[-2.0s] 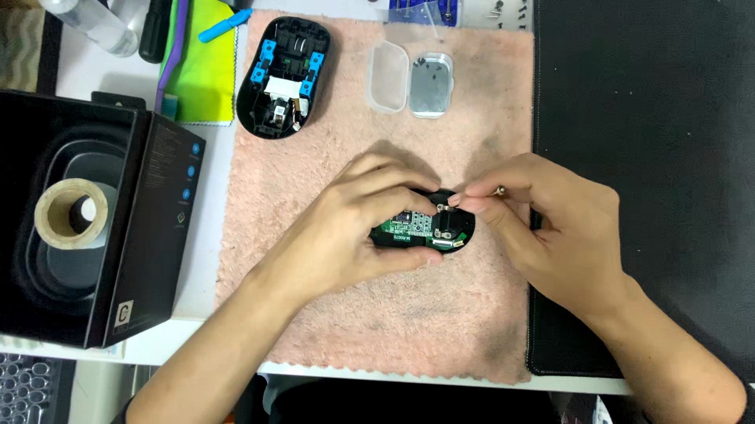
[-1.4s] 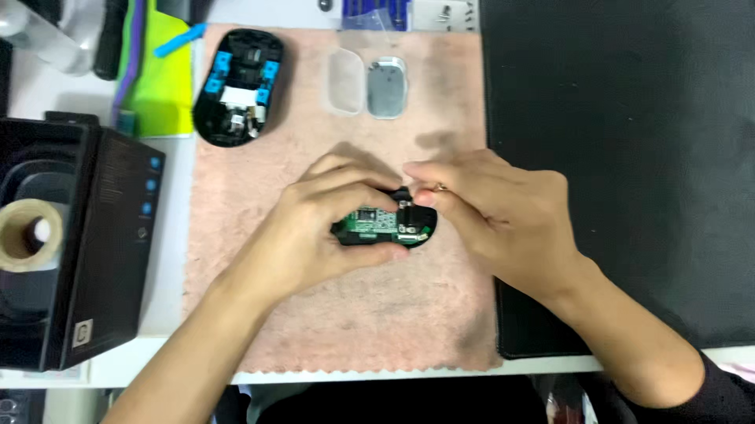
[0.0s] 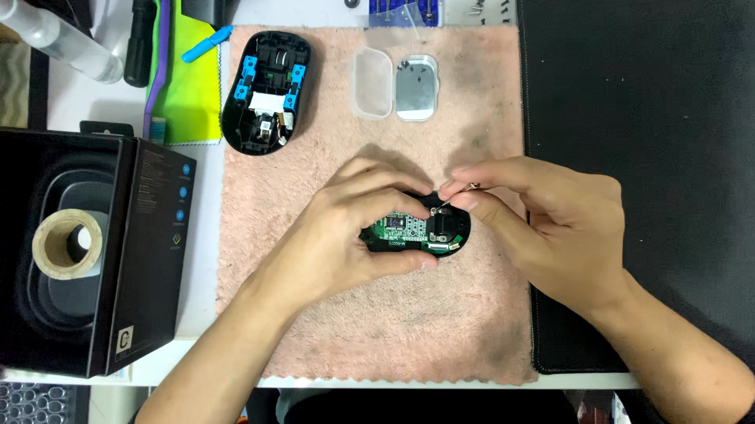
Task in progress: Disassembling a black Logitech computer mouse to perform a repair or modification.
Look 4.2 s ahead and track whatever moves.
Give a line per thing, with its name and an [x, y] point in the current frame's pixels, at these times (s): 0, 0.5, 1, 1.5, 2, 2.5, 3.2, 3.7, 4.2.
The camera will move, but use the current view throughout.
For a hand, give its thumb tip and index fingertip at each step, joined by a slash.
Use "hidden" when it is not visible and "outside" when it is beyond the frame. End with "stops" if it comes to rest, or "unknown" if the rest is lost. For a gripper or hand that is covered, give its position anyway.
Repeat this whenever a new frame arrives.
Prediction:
small metal precision screwdriver: [459, 194] [457, 207] [450, 202] [443, 206] [444, 201] [453, 190] [473, 177] [467, 207] [459, 210]
left hand: [435, 271]/[433, 221] [432, 271]/[431, 220] [432, 271]/[428, 220] [433, 272]/[424, 222] [433, 273]/[428, 221] [432, 270]/[430, 219] [438, 269]/[439, 215] [431, 251]/[417, 185] [433, 255]/[421, 194]
right hand: [458, 195]/[458, 177] [459, 204]/[451, 199] [454, 200]/[443, 199] [433, 211]/[421, 191] [453, 197]/[424, 175] [458, 192]/[443, 165] [470, 182]/[477, 151] [461, 216]/[472, 202] [452, 215]/[461, 200]

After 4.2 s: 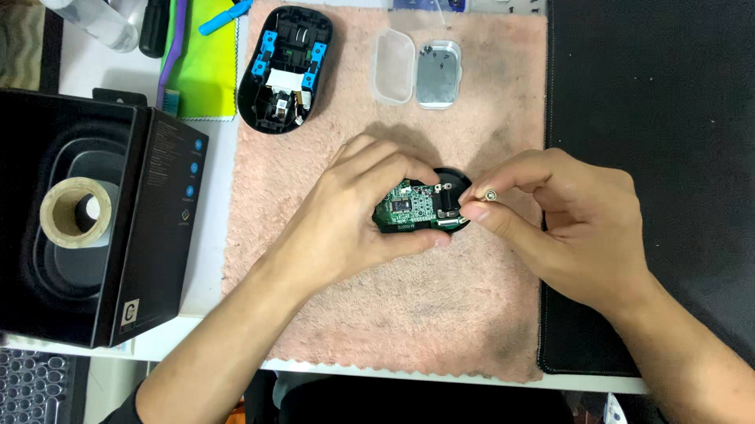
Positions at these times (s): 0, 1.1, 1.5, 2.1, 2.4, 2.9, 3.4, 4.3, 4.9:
small metal precision screwdriver: [478, 201] [469, 205] [470, 200] [472, 197] [477, 194] [472, 203] [463, 212] [462, 215] [457, 217]
left hand: [447, 247]/[439, 183] [447, 246]/[439, 186] [445, 246]/[437, 185] [448, 249]/[443, 213] [447, 251]/[447, 220] [448, 247]/[438, 206] [445, 249]/[439, 212] stops
right hand: [470, 207]/[481, 191] [469, 213]/[457, 200] [480, 197]/[461, 186] [466, 205]/[475, 182] [474, 199]/[482, 178] [470, 204]/[477, 187] [464, 212]/[452, 201] [467, 210]/[452, 190] [450, 222]/[436, 206]

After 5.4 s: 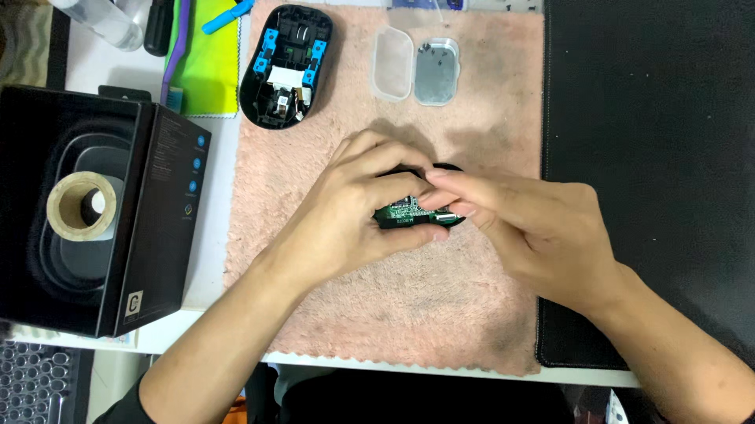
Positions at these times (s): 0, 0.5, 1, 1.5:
small metal precision screwdriver: [455, 203] [464, 197] [470, 195] [464, 198]
right hand: [475, 197]/[430, 179] [462, 198]/[441, 174] [461, 199]/[445, 190] [464, 198]/[444, 190]

